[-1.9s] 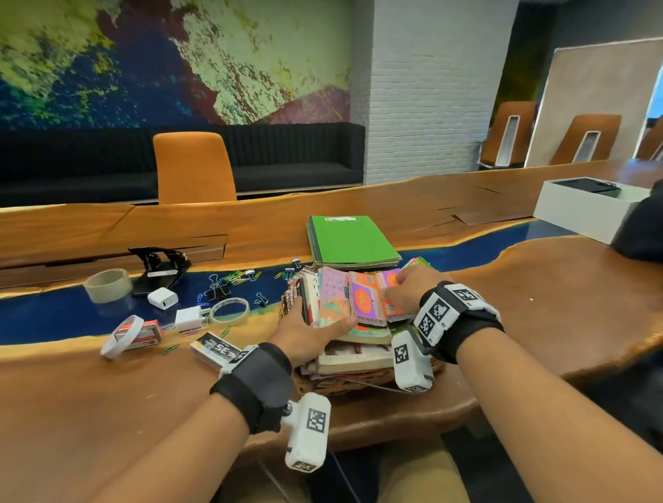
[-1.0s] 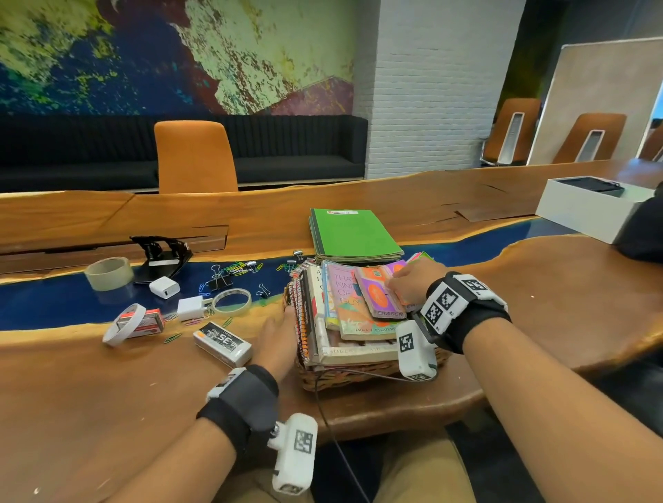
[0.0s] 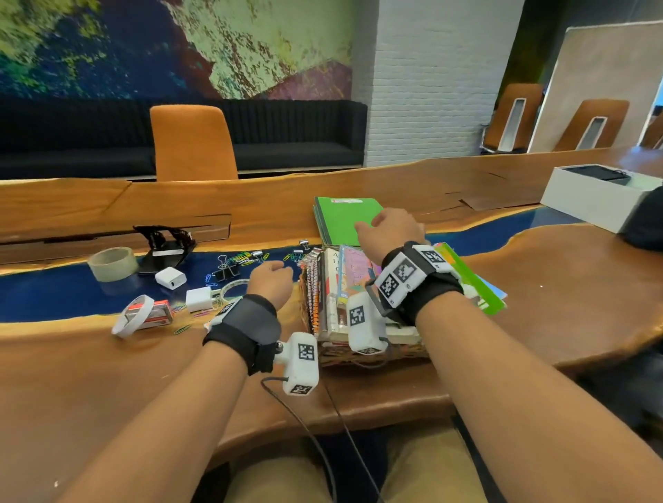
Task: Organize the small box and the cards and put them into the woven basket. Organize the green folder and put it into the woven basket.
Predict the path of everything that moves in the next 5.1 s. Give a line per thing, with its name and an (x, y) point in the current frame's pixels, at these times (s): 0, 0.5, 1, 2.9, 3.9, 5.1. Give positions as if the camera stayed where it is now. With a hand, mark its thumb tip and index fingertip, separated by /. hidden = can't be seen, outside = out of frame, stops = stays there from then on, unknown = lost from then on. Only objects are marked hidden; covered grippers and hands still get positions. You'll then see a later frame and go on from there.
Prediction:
purple and orange cards: (400, 275) (407, 275) (414, 275) stops
long green folder with red-lettered label: (352, 220) (352, 220) (352, 220) (355, 221) (367, 154) (208, 84)
left hand: (286, 269)/(284, 263) (260, 205)/(270, 200) (270, 214)/(280, 218) (332, 213)/(323, 223) (328, 175)/(321, 165) (145, 92)/(127, 70)
right hand: (360, 222)/(370, 226) (265, 173)/(279, 183) (281, 199)/(284, 213) (360, 227)/(375, 232) (364, 185)/(393, 198) (250, 118)/(272, 110)

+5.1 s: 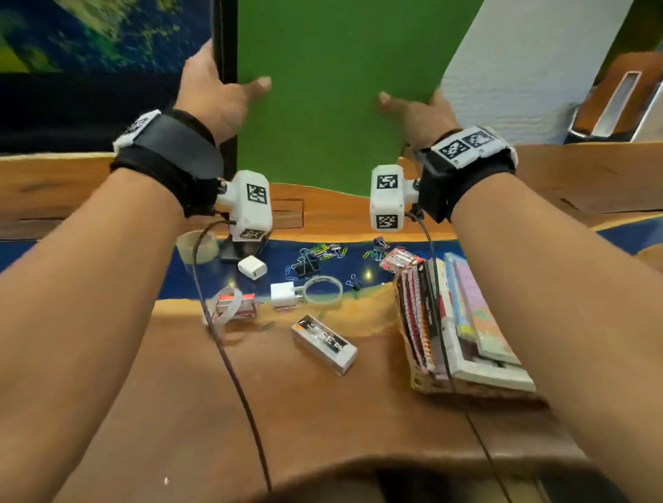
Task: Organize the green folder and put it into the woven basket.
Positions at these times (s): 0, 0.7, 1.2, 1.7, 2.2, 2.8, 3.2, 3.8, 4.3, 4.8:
long green folder with red-lettered label: (331, 62) (297, 307) (307, 321) (310, 332) (297, 241) (449, 230) (526, 265) (568, 311) (550, 315) (549, 312)
left hand: (270, 73)/(253, 46) (246, 326)/(232, 328) (253, 342)/(241, 319) (257, 328)/(249, 319) (197, 251)/(192, 235) (371, 327)/(363, 300) (390, 281)/(372, 263) (483, 375)/(428, 297) (462, 343)/(425, 308) (425, 319)/(384, 290)
right hand: (378, 104)/(398, 94) (335, 309)/(373, 302) (337, 318)/(391, 298) (333, 340)/(367, 310) (338, 231)/(371, 232) (523, 248)/(546, 249) outside outside outside outside

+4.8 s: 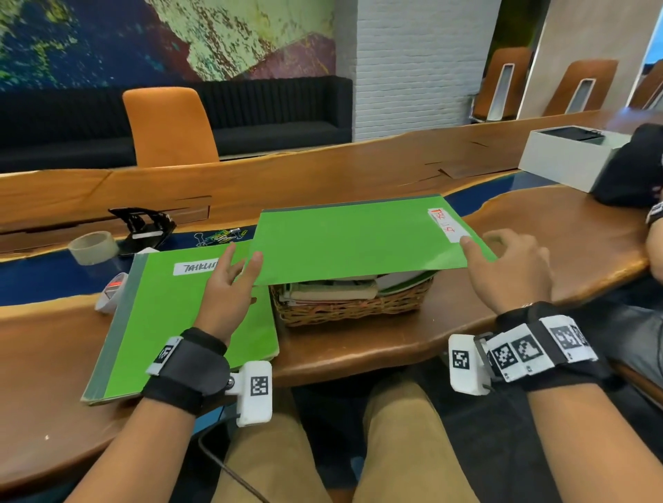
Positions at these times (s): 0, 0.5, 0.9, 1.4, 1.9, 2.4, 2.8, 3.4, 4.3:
long green folder with red-lettered label: (365, 239) (353, 245) stops
green folder labeled TASKLIST: (181, 314) (181, 314) (181, 315) (181, 315) (180, 316) (180, 315) (184, 315) (114, 286) (152, 198)
left hand: (255, 252)/(234, 240) (170, 318)/(159, 299) (133, 363)/(128, 353) (136, 359)/(123, 358) (110, 354)/(105, 359) (102, 352)/(106, 348) (111, 357)/(112, 356) outside (66, 288)/(69, 268)
right hand: (465, 238)/(481, 240) (235, 317)/(237, 326) (223, 354)/(245, 329) (226, 364)/(245, 338) (228, 363)/(247, 335) (228, 363)/(245, 333) (227, 362)/(246, 334) (198, 345)/(220, 308) (263, 182)/(293, 155)

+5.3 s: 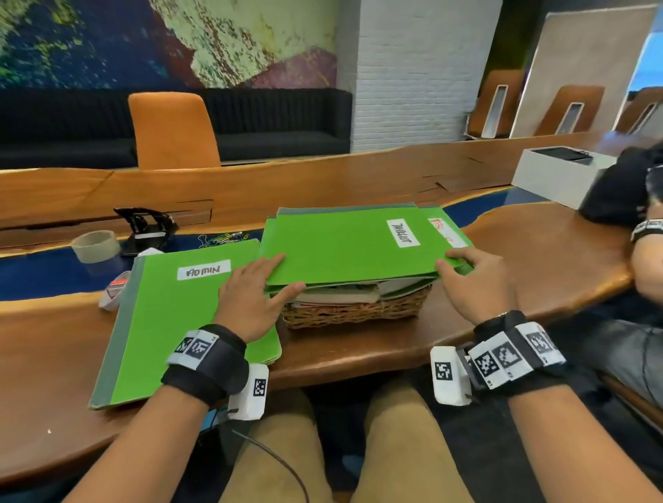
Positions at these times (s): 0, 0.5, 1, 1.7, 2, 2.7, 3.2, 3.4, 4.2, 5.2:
green folder labeled TASKLIST: (352, 245) (348, 245) (312, 258) (312, 258) (312, 258) (312, 258) (312, 258) (312, 258) hidden hidden
green folder labeled ADMIN: (186, 316) (186, 316) (186, 316) (181, 315) (168, 311) (16, 196) (176, 199) (249, 204) (362, 238) (316, 251)
left hand: (303, 283)/(283, 253) (296, 276)/(271, 244) (174, 304)/(172, 296) (116, 357)/(114, 356) (65, 346)/(79, 343) (107, 305)/(118, 313) (161, 290)/(163, 270) (219, 277)/(173, 243) (314, 278)/(280, 251) (168, 329)/(148, 312)
right hand: (438, 257)/(443, 253) (423, 254)/(434, 246) (228, 300)/(233, 288) (222, 354)/(241, 332) (214, 355)/(233, 327) (165, 280)/(171, 231) (315, 212)/(318, 189) (355, 221)/(357, 201) (413, 261)/(426, 242) (219, 341)/(227, 324)

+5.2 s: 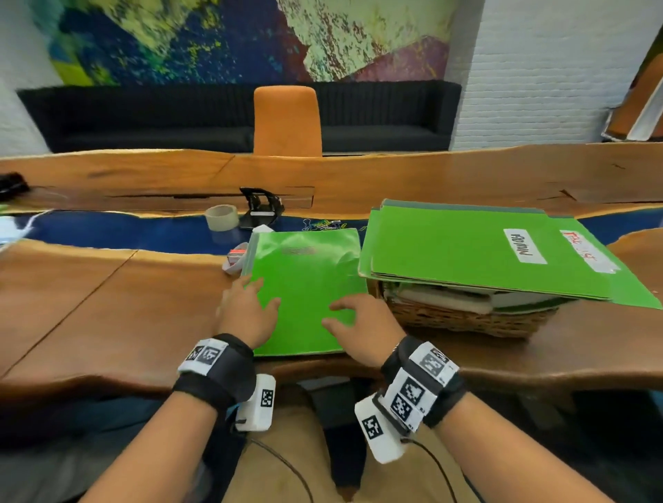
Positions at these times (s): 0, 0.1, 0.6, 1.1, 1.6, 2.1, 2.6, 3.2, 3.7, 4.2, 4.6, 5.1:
glossy green folder with dark smudge: (304, 290) (304, 290) (296, 290) (294, 291) (287, 279) (249, 207) (246, 135) (369, 190) (476, 225) (468, 245) (474, 247) (474, 247)
left hand: (278, 299)/(263, 281) (269, 310)/(253, 294) (264, 306)/(254, 296) (253, 297)/(242, 299) (238, 292)/(239, 296) (168, 251)/(170, 250) (195, 229)/(209, 236) (283, 223)/(266, 220) (412, 273)/(371, 217) (412, 261)/(378, 231) (311, 260)/(308, 254) (250, 304)/(237, 302)
right hand: (323, 319)/(330, 305) (320, 340)/(336, 316) (330, 349)/(347, 319) (326, 352)/(342, 313) (334, 315)/(338, 321) (307, 310)/(317, 278) (297, 179)/(295, 159) (475, 207)/(475, 190) (580, 261)/(578, 247) (565, 264)/(573, 255) (362, 287)/(361, 277) (313, 346)/(320, 319)

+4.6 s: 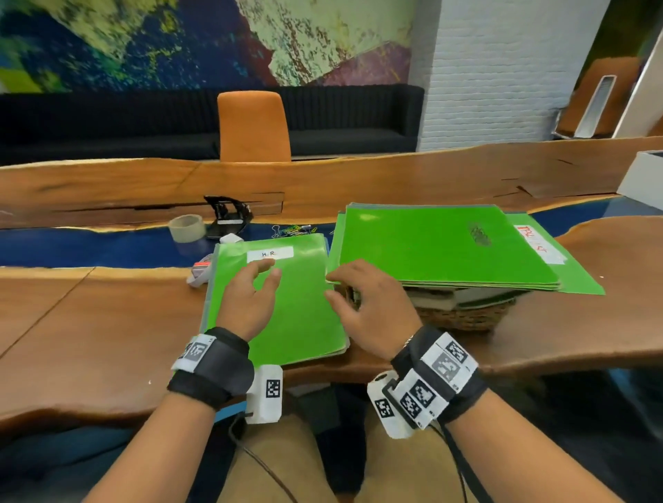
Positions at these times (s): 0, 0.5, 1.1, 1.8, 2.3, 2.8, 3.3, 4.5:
green folder labeled H.R.: (280, 298) (280, 298) (252, 304) (248, 298) (260, 286) (253, 279) stops
left hand: (277, 268)/(275, 262) (216, 318)/(203, 316) (215, 317)/(214, 317) (196, 305)/(204, 278) (202, 301)/(212, 295) (203, 283)/(211, 271) (211, 293)/(211, 272) (208, 288)/(206, 287)
right hand: (327, 293)/(327, 282) (284, 356)/(291, 327) (285, 359)/(295, 333) (287, 364)/(284, 326) (307, 344)/(288, 321) (308, 328)/(294, 313) (308, 326)/(294, 312) (317, 353)/(301, 336)

